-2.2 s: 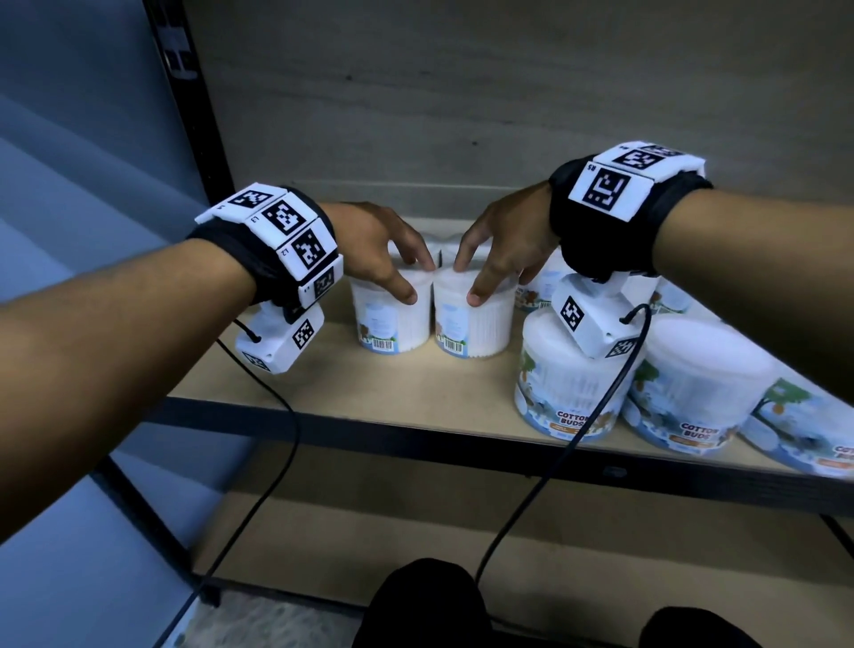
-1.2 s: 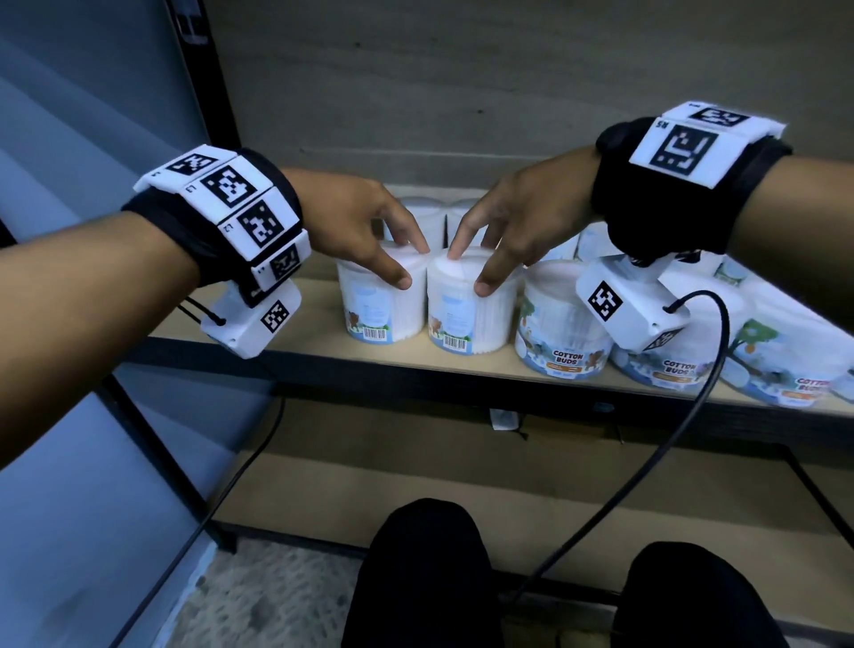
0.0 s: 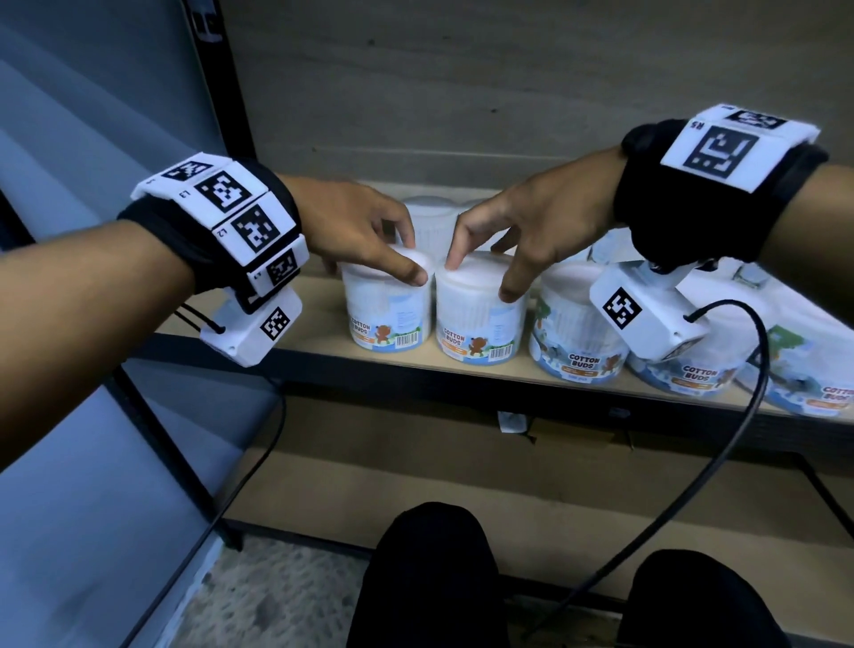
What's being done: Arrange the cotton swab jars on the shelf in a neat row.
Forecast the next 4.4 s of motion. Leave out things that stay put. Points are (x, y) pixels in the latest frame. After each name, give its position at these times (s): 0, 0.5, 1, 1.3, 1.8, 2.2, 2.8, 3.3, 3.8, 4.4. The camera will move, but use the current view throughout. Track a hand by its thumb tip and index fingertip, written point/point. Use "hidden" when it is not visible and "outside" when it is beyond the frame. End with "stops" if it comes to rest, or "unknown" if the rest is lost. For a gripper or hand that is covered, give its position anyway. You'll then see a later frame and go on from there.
cotton swab jar: (388, 305) (386, 303) (391, 304) (391, 307) (390, 309) (399, 324) (399, 324) (399, 324) hidden hidden
cotton swab jar: (480, 311) (479, 311) (483, 314) (485, 316) (484, 316) (489, 335) stops
left hand: (432, 280)/(417, 257) (430, 279)/(426, 246) (407, 279)/(434, 251) (413, 282)/(432, 254) (412, 285)/(432, 258) (460, 260)/(468, 226) (665, 206)/(669, 183) (750, 225)/(760, 201) (737, 243)/(753, 220) (759, 247)/(750, 226)
right hand: (499, 306)/(450, 279) (467, 293)/(447, 270) (474, 304)/(459, 278) (479, 309)/(460, 281) (479, 307)/(459, 281) (519, 255)/(504, 240) (711, 216)/(695, 196) (805, 232)/(793, 203) (793, 242)/(788, 225) (806, 247)/(789, 225)

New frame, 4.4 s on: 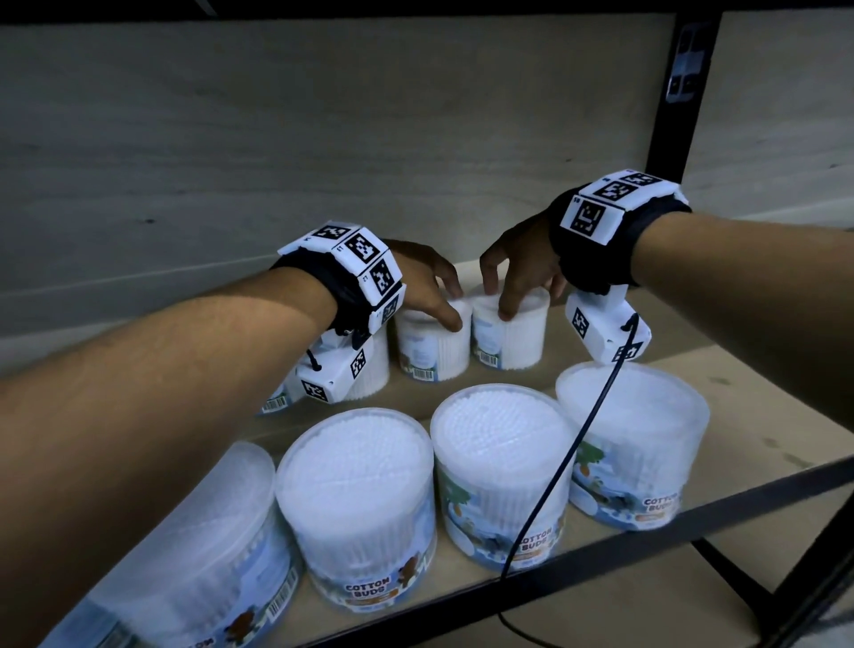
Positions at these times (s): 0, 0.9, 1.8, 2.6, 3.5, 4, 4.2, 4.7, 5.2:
cotton swab jar: (434, 339) (432, 344) (429, 350) (431, 357) (441, 366) stops
cotton swab jar: (510, 329) (510, 332) (507, 335) (515, 345) (539, 356) (551, 360) (553, 361) (532, 355) (532, 355)
cotton swab jar: (276, 398) (276, 398) (276, 398) (276, 398) (276, 398) (276, 398) (276, 398) (276, 398) (259, 368)
left hand: (465, 324)/(461, 296) (464, 320)/(445, 276) (471, 326)/(430, 303) (481, 330)/(425, 303) (494, 352)/(430, 331) (498, 351)/(435, 334) (494, 349)/(441, 333) (383, 322)/(354, 298) (265, 363)/(289, 302)
right hand: (506, 313)/(493, 288) (496, 314)/(483, 291) (505, 325)/(472, 294) (532, 330)/(479, 312) (549, 350)/(498, 330) (562, 334)/(506, 343) (564, 329)/(507, 342) (429, 311)/(418, 288) (312, 323)/(332, 280)

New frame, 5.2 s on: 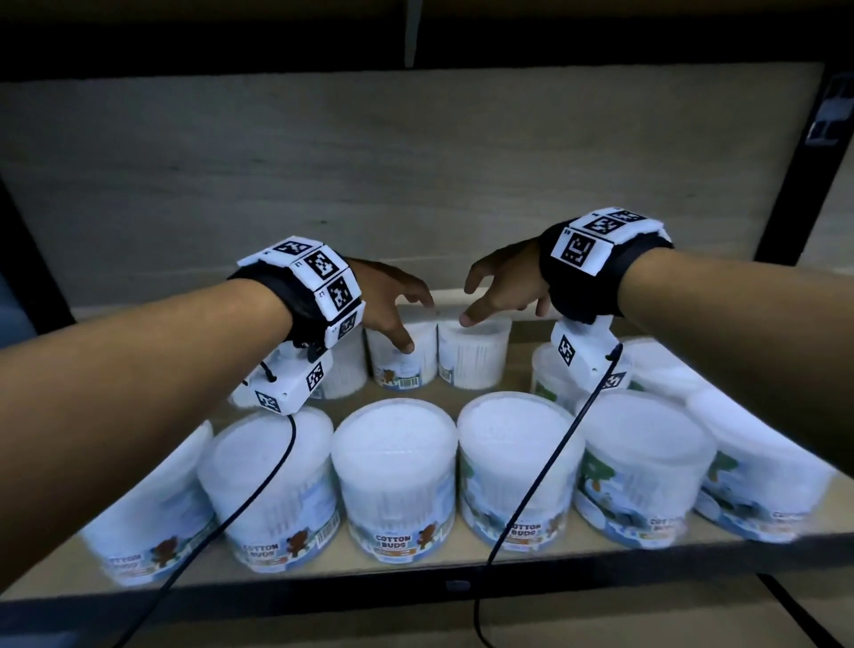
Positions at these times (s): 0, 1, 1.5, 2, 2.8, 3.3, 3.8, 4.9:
cotton swab jar: (403, 350) (407, 354) (403, 359) (403, 359) (400, 363) (398, 368) (396, 373) (396, 384)
cotton swab jar: (474, 351) (478, 352) (475, 354) (476, 353) (474, 360) (478, 364) (483, 369) (488, 373)
left hand: (417, 346)/(432, 299) (431, 340)/(433, 306) (428, 335)/(406, 315) (430, 345)/(429, 311) (420, 355)/(428, 320) (416, 377)/(426, 340) (431, 388)/(430, 354) (417, 361)/(417, 333)
right hand: (459, 318)/(469, 285) (473, 345)/(458, 318) (499, 322)/(457, 331) (450, 337)/(466, 316) (471, 353)/(450, 324) (478, 370)/(452, 338) (479, 380)/(454, 349) (466, 358)/(448, 335)

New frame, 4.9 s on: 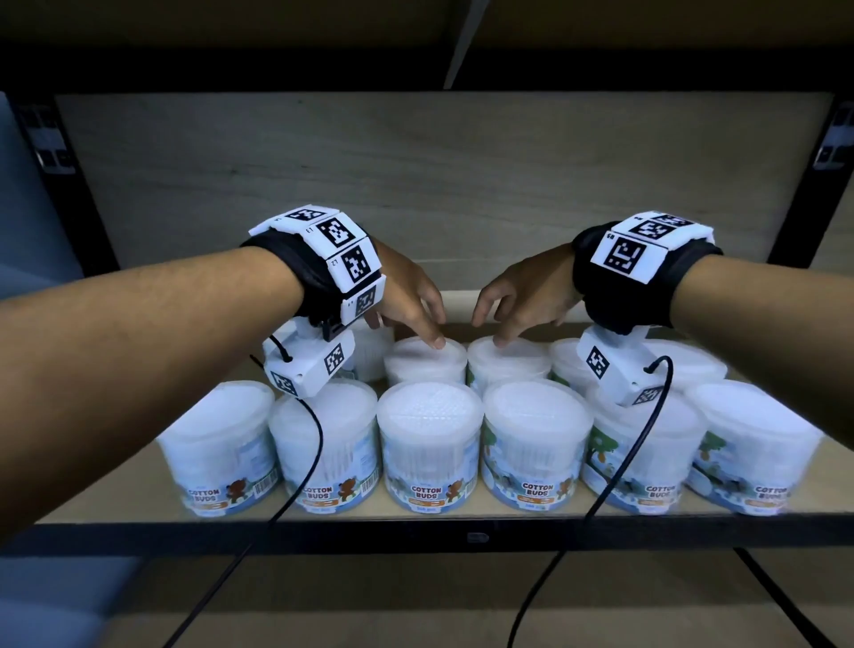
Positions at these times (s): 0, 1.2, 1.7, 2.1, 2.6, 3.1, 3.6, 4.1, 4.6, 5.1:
cotton swab jar: hidden (292, 348) (294, 351) (288, 352) (287, 350) (294, 352) (292, 355) (283, 359) (276, 360) (271, 365)
cotton swab jar: (370, 353) (359, 346) (357, 348) (347, 348) (349, 348) (358, 347) (357, 349) (352, 355) (348, 359) (345, 362)
left hand: (449, 346)/(447, 324) (294, 339)/(327, 309) (308, 332)/(313, 309) (311, 331)/(289, 311) (279, 340)/(305, 311) (320, 333)/(290, 316) (316, 334)/(286, 320) (300, 344)/(274, 329) (299, 349)/(266, 337) (298, 356)/(261, 343)
right hand: (491, 346)/(474, 327) (336, 335)/(350, 317) (356, 339)/(339, 319) (363, 336)/(328, 328) (329, 342)/(330, 320) (356, 339)/(338, 320) (351, 343)/(336, 323) (349, 354)/(332, 337) (344, 361)/(327, 345) (340, 367)/(324, 352)

